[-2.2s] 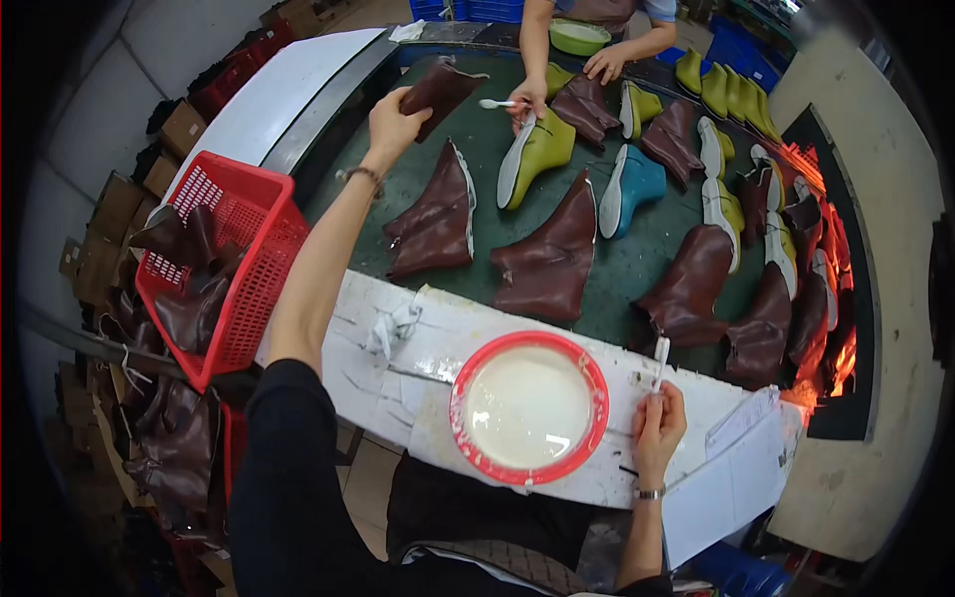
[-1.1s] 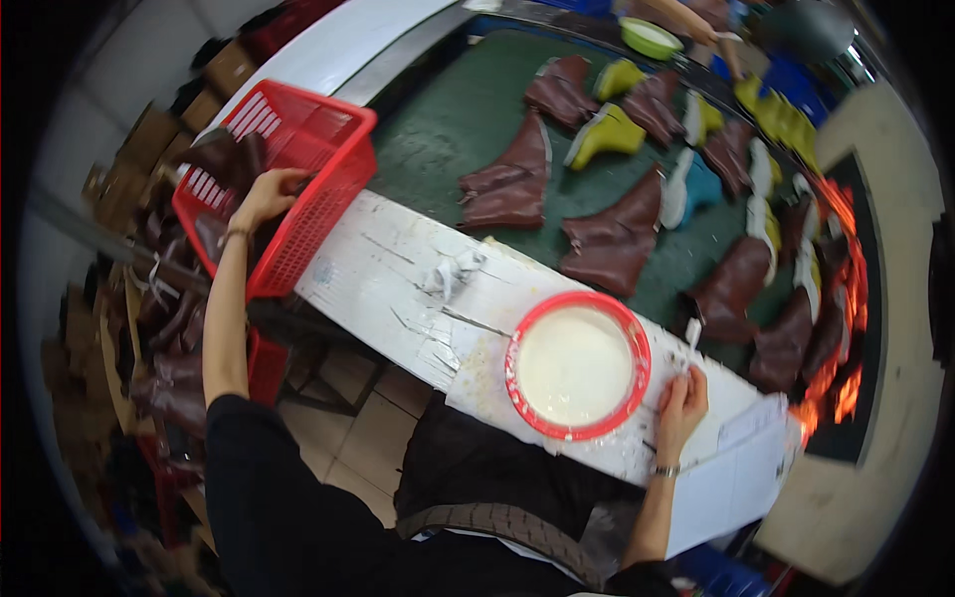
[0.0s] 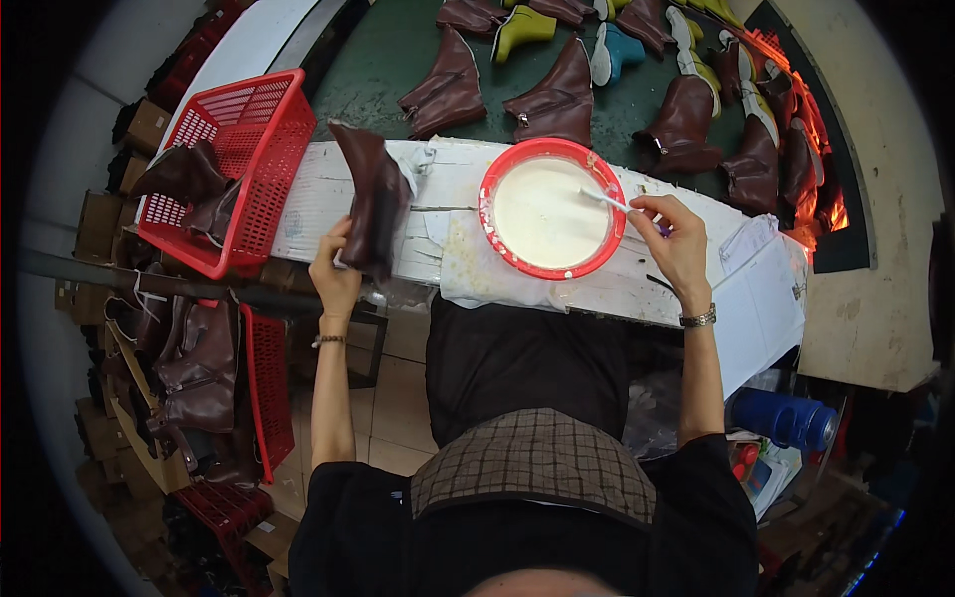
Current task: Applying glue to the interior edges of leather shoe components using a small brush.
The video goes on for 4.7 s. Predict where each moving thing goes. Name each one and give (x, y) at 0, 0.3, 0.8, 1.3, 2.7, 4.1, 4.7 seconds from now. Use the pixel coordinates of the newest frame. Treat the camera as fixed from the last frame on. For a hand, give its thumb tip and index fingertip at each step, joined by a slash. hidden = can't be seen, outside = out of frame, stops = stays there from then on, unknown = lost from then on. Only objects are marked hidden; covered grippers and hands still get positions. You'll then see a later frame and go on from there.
small white glue brush: (619, 206) (605, 230) (627, 206) (575, 206) (608, 202) (592, 207) (580, 190)
brown leather boot upper: (373, 201) (372, 208) (378, 216) (454, 267) (470, 188) (513, 111) (465, 261)
left hand: (350, 252)/(346, 244) (344, 221)/(318, 196) (374, 206)/(378, 197) (455, 266)/(463, 249) (466, 274)/(454, 215) (499, 165)/(518, 120) (386, 275)/(401, 229)
right hand: (638, 213)/(639, 206) (621, 233)/(627, 226) (648, 226)/(649, 217) (594, 217)/(593, 200) (630, 217)/(630, 209) (611, 220)/(611, 209) (606, 193)/(606, 178)

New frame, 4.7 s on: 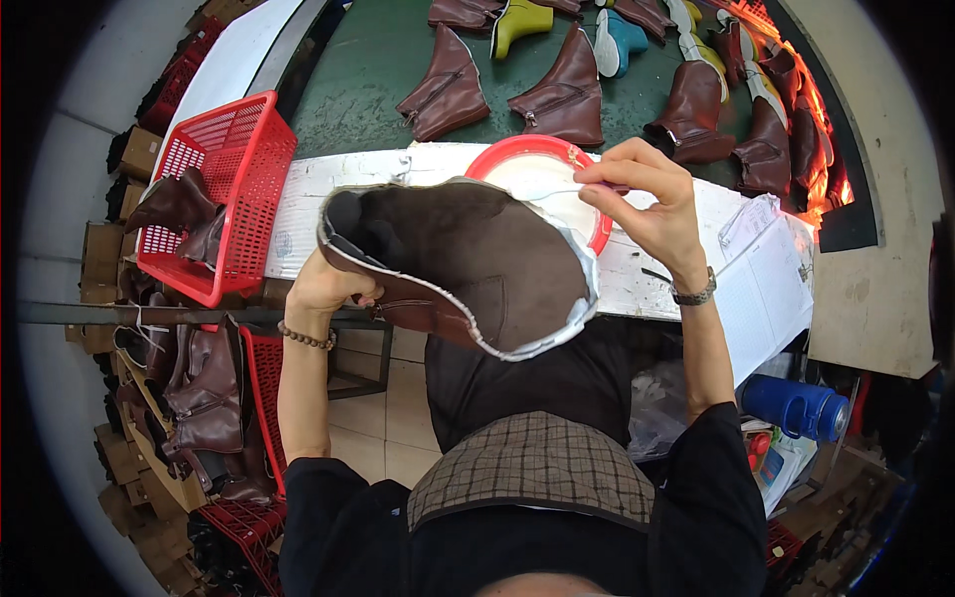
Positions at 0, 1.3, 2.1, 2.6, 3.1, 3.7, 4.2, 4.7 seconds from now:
small white glue brush: (564, 190) (538, 210) (606, 210) (655, 168) (658, 177) (652, 169) (643, 157) (598, 231)
brown leather boot upper: (455, 269) (540, 313) (459, 248) (357, 106) (384, 33) stops
brown leather boot upper: (203, 239) (203, 239) (203, 239) (203, 239) (203, 239) (213, 240) (257, 169) (346, 213)
left hand: (374, 289)/(386, 242) (441, 343)/(490, 301) (369, 310)/(389, 259) (347, 154)/(347, 151) (390, 49)/(373, 47) (228, 241)/(230, 206) (267, 198)/(241, 196) (355, 205)/(298, 182)
right hand: (592, 191)/(592, 175) (578, 196)/(578, 182) (621, 213)/(621, 199) (657, 190)/(652, 187) (660, 205)/(655, 199) (655, 193)/(650, 187) (651, 182)/(644, 175) (619, 236)/(623, 232)

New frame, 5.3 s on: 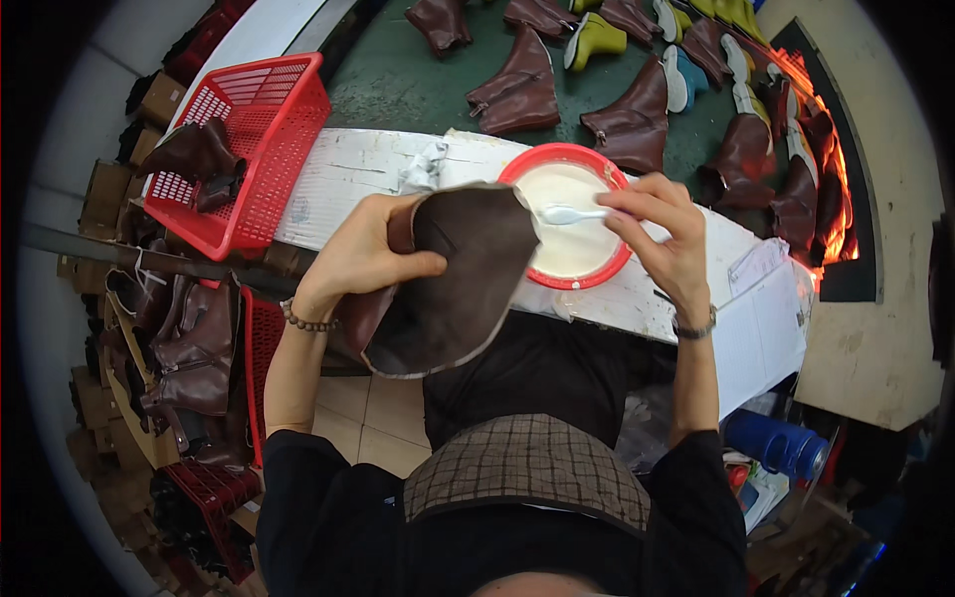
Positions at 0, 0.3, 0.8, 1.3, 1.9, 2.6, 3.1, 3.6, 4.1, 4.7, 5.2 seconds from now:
small white glue brush: (582, 215) (566, 210) (605, 213) (631, 226) (582, 207) (606, 197) (557, 281) (613, 230) (607, 235) (623, 229) (586, 217)
brown leather boot upper: (443, 279) (452, 259) (404, 185) (397, 203) (455, 184) (517, 173) (497, 154) (432, 203) (435, 259) (451, 258) (516, 295)
left hand: (437, 269)/(457, 223) (441, 253)/(446, 207) (397, 165)/(384, 132) (387, 288)/(365, 190) (427, 258)/(399, 193) (499, 268)/(414, 176) (488, 194)/(443, 168) (368, 271)/(370, 231) (374, 304)/(381, 227) (382, 299)/(400, 220) (430, 331)/(466, 276)
right hand: (612, 207)/(612, 191) (592, 221)/(592, 205) (619, 231)/(621, 221) (651, 237)/(655, 234) (606, 228)/(609, 213) (632, 214)/(638, 198) (592, 294)/(593, 278) (638, 229)/(641, 223) (632, 239)/(632, 226) (643, 238)/(642, 225) (618, 223)/(617, 207)

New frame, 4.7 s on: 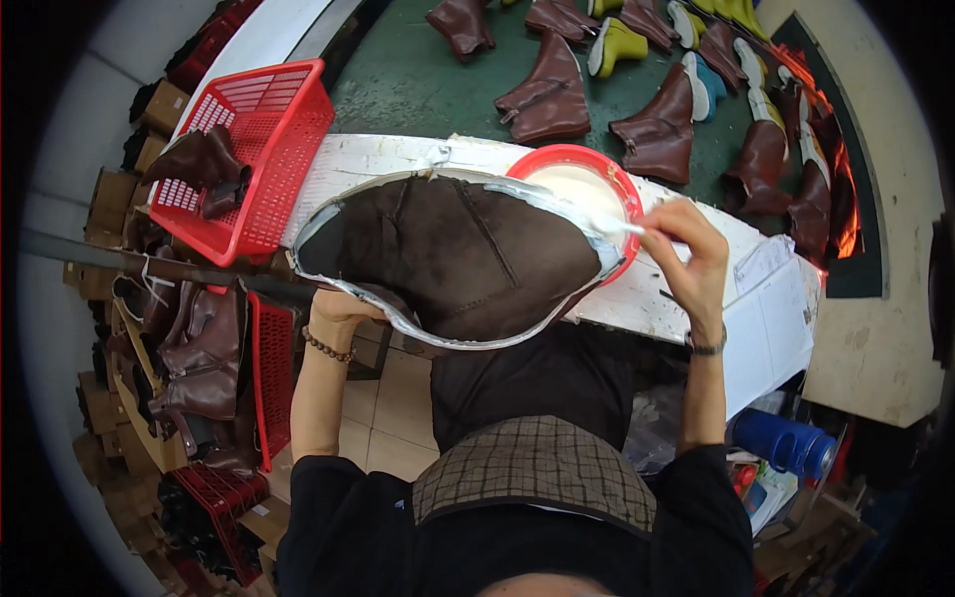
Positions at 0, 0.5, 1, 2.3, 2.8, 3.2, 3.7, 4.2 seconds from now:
small white glue brush: (622, 227) (584, 215) (562, 231) (679, 186) (681, 185) (673, 173) (628, 216) (626, 239)
brown leather boot upper: (452, 261) (518, 296) (537, 323) (452, 78) stops
brown leather boot upper: (224, 193) (224, 193) (224, 193) (224, 193) (225, 154) (295, 139) (389, 205) (387, 212)
left hand: (385, 304)/(401, 225) (433, 334)/(467, 279) (454, 356)/(506, 312) (239, 154)/(221, 147) (225, 155)/(218, 156) (240, 175)/(248, 175) (348, 215)/(297, 193) (397, 184)/(398, 160)
right hand: (643, 235)/(641, 222) (616, 221)/(615, 205) (599, 222)/(598, 210) (681, 209)/(671, 208) (680, 209)/(672, 209) (673, 197)/(665, 197) (651, 227)/(650, 220) (648, 250)/(655, 243)

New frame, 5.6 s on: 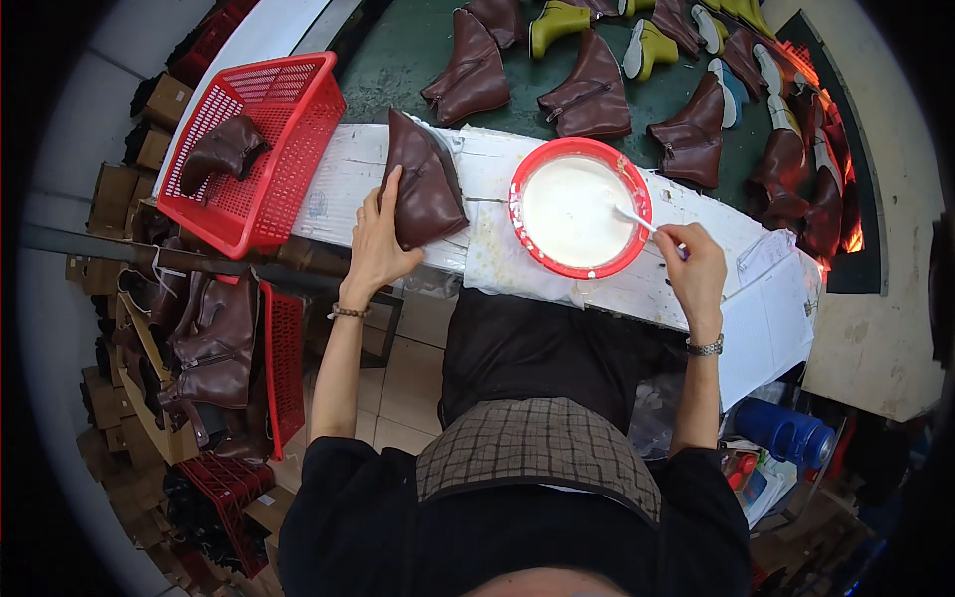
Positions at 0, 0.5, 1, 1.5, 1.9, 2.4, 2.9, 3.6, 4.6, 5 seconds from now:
small white glue brush: (639, 222) (619, 176) (602, 216) (628, 208) (604, 218) (616, 214) (571, 230) (646, 240) (703, 209) (693, 202)
brown leather boot upper: (424, 185) (514, 177) (504, 133) (469, 160) (486, 252) (508, 261) (563, 307) (478, 215) (397, 71) (397, 71)
brown leather boot upper: (221, 152) (221, 152) (221, 152) (221, 152) (221, 152) (221, 152) (221, 152) (221, 152) (213, 153) (232, 118)
left hand: (417, 251)/(396, 169) (470, 269)/(478, 181) (478, 234)/(442, 135) (437, 246)/(424, 148) (400, 210)/(465, 238) (421, 251)/(479, 213) (468, 333)/(543, 282) (405, 296)/(448, 194) (267, 104)/(240, 115) (243, 144)/(246, 145)
right hand: (659, 236)/(664, 232) (636, 197)/(637, 188) (632, 232)/(636, 214) (646, 220)/(649, 217) (641, 216)/(645, 199) (650, 219)/(652, 204) (613, 226)/(614, 207) (662, 241)/(665, 228) (708, 228)/(698, 231) (696, 221)/(688, 225)

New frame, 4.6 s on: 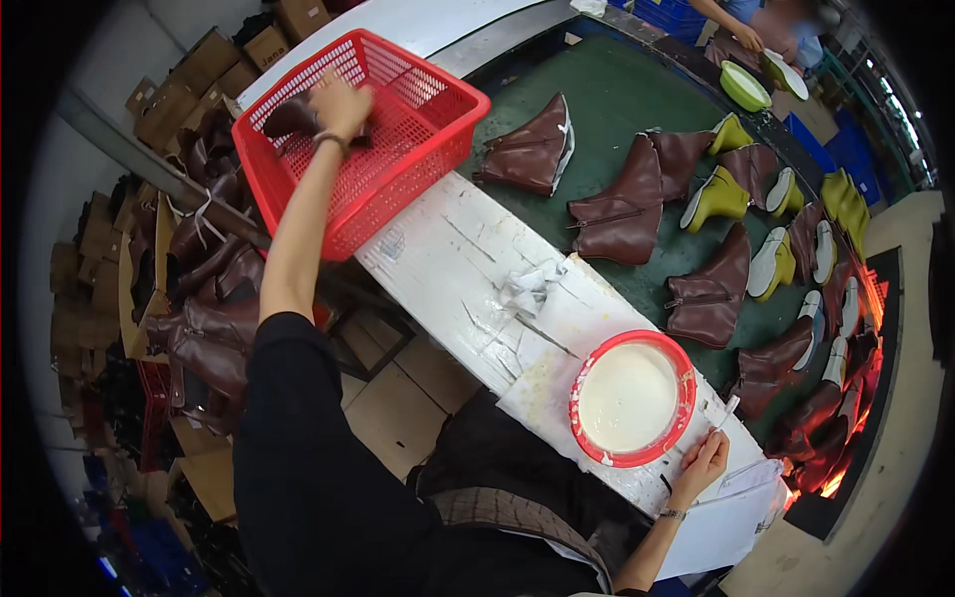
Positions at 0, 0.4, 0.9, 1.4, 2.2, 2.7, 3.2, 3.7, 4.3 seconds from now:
small white glue brush: (724, 418) (720, 409) (716, 404) (714, 406) (713, 399) (725, 405) stops
brown leather boot upper: (303, 118) (340, 84) (340, 156) stops
brown leather boot upper: hidden hidden hidden hidden hidden (228, 336) (252, 302) (308, 153) (339, 139)
left hand: (382, 91)/(350, 85) (338, 115)/(340, 117) (535, 159)/(532, 136) (550, 159)/(550, 129) (443, 292)/(448, 263) (390, 387)/(389, 371) (284, 351)/(242, 271) (310, 188)/(267, 122) (217, 369)/(159, 336)
right hand: (719, 436)/(709, 434) (712, 426)/(704, 424) (710, 422)/(703, 418) (705, 425)/(702, 421) (703, 419)/(703, 413) (714, 424)/(712, 417) stops

